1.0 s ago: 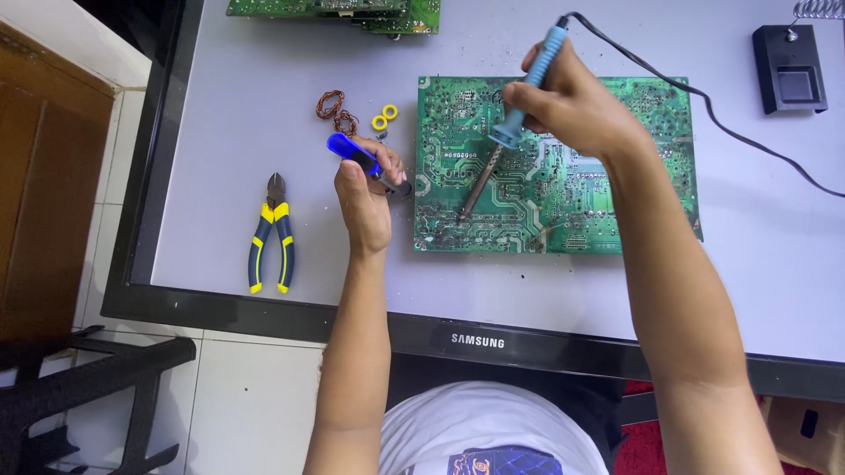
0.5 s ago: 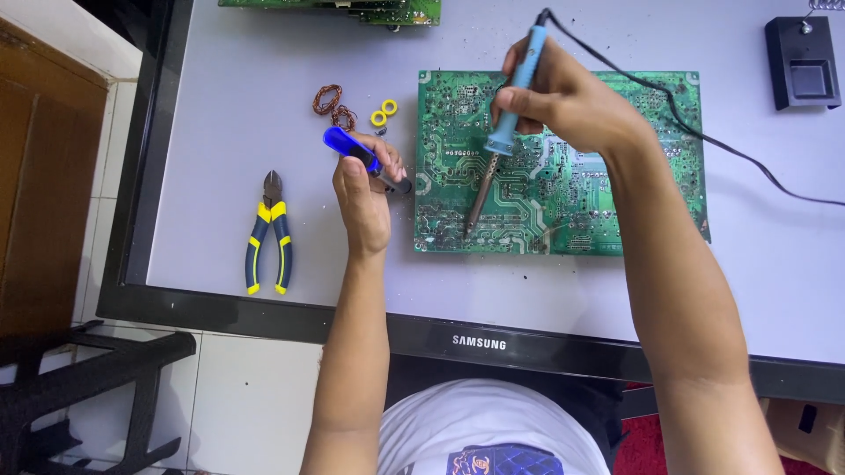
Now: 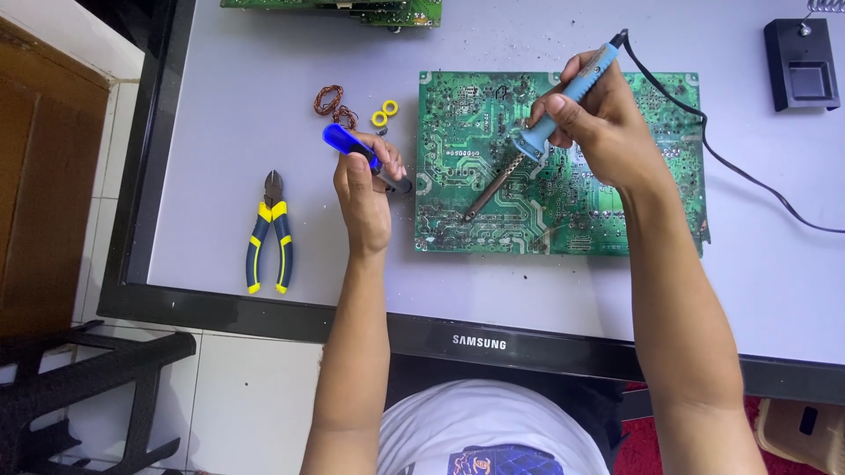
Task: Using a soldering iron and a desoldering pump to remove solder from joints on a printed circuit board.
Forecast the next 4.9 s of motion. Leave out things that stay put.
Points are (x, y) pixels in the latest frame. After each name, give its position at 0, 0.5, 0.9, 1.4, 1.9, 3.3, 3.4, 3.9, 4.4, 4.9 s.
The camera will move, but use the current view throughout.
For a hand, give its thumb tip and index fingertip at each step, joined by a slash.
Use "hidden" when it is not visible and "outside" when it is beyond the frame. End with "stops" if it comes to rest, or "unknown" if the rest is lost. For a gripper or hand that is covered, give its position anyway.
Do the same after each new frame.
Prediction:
light blue soldering iron: (541, 131) (548, 138) (560, 161) (566, 168) (573, 176) (580, 187) (579, 182) (574, 179) (578, 190) (583, 203)
left hand: (355, 155)/(384, 159) (341, 164)/(388, 172) (345, 153)/(385, 175) (339, 149)/(385, 168) (358, 148)/(386, 166) (362, 150)/(382, 164) stops
right hand: (550, 97)/(567, 83) (552, 132)/(560, 100) (570, 164)/(570, 130) (575, 164)/(590, 122) (593, 153)/(619, 132) (601, 154)/(624, 154) (598, 152)/(623, 148) (594, 146)/(617, 144) (595, 168)/(628, 159) (599, 191)/(634, 179)

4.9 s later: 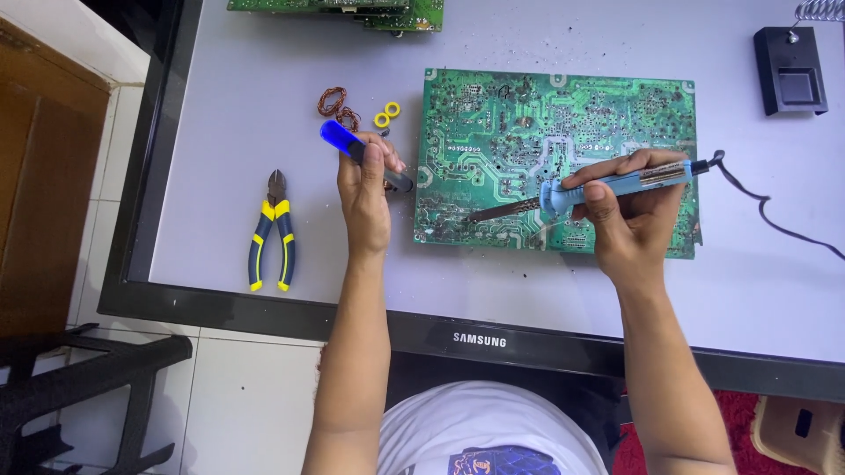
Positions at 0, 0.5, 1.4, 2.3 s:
right hand: (593, 182)/(626, 171) (594, 162)/(621, 159) (606, 161)/(627, 154) (604, 167)/(623, 159)

